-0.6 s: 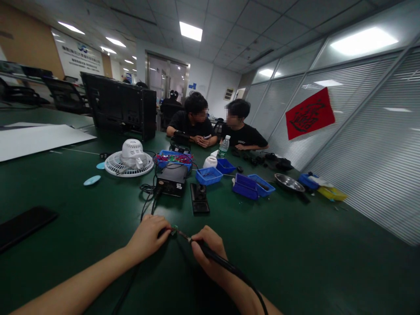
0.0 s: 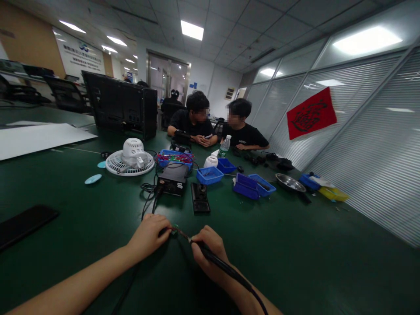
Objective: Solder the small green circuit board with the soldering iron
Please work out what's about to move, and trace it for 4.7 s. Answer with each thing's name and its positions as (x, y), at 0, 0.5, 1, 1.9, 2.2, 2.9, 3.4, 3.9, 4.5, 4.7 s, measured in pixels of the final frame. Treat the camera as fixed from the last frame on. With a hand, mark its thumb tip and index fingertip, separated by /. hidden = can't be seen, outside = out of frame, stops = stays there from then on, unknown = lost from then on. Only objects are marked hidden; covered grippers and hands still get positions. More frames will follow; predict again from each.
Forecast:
black soldering iron: (203, 249) (201, 251) (202, 252) (200, 254) stops
right hand: (196, 243)/(193, 247) (194, 246)/(190, 249) stops

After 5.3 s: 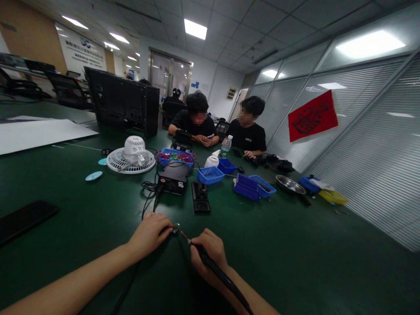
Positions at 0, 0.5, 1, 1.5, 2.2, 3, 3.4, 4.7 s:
black soldering iron: (201, 251) (201, 252) (200, 251) (200, 250) (209, 241) (209, 241) (209, 245) (201, 251)
right hand: (194, 247)/(191, 248) (194, 247)/(191, 249) (194, 246)/(190, 247) (193, 245)/(190, 247) (199, 234)/(196, 239) (200, 234)/(198, 238) (199, 237)/(197, 241) (195, 247)/(191, 249)

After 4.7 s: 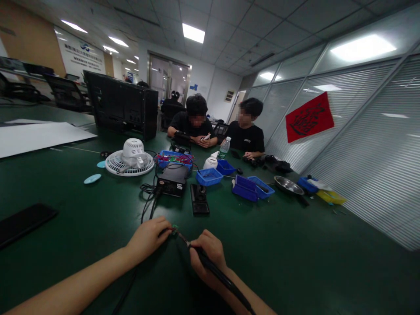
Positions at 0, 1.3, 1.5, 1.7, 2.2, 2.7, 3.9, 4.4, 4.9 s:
black soldering iron: (200, 253) (199, 254) (199, 253) (201, 253) (198, 251) (199, 250) (201, 248) (202, 245) (203, 241)
right hand: (194, 248)/(190, 251) (193, 249)/(190, 252) (193, 249)/(189, 252) (195, 248)/(192, 249) (194, 246)/(191, 249) (194, 246)/(191, 249) (195, 244)/(192, 247) (194, 243)/(193, 245) (192, 242)/(194, 238)

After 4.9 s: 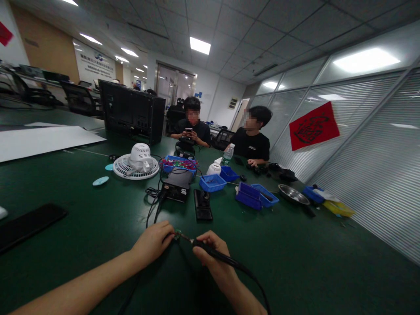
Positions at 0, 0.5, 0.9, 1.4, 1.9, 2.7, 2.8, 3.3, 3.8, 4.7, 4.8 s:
right hand: (196, 249)/(198, 245) (197, 243)/(195, 239) (199, 239)/(196, 239) (200, 239)/(199, 248) (200, 241)/(198, 249) (200, 241)/(199, 249) (200, 240)/(200, 247) (202, 238)/(202, 246) stops

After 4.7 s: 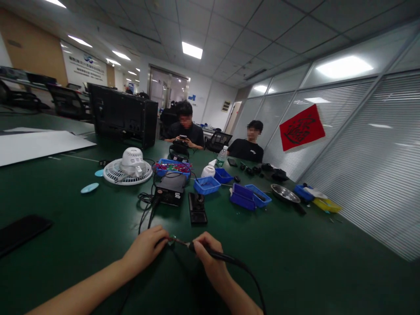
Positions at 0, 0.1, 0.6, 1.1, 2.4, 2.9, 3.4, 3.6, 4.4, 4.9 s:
black soldering iron: (205, 250) (207, 249) (208, 249) (206, 253) (203, 259) stops
right hand: (195, 242)/(195, 250) (196, 240)/(196, 248) (199, 240)/(199, 248) (196, 245)/(196, 254) (195, 248)/(194, 258) (191, 252)/(187, 255) stops

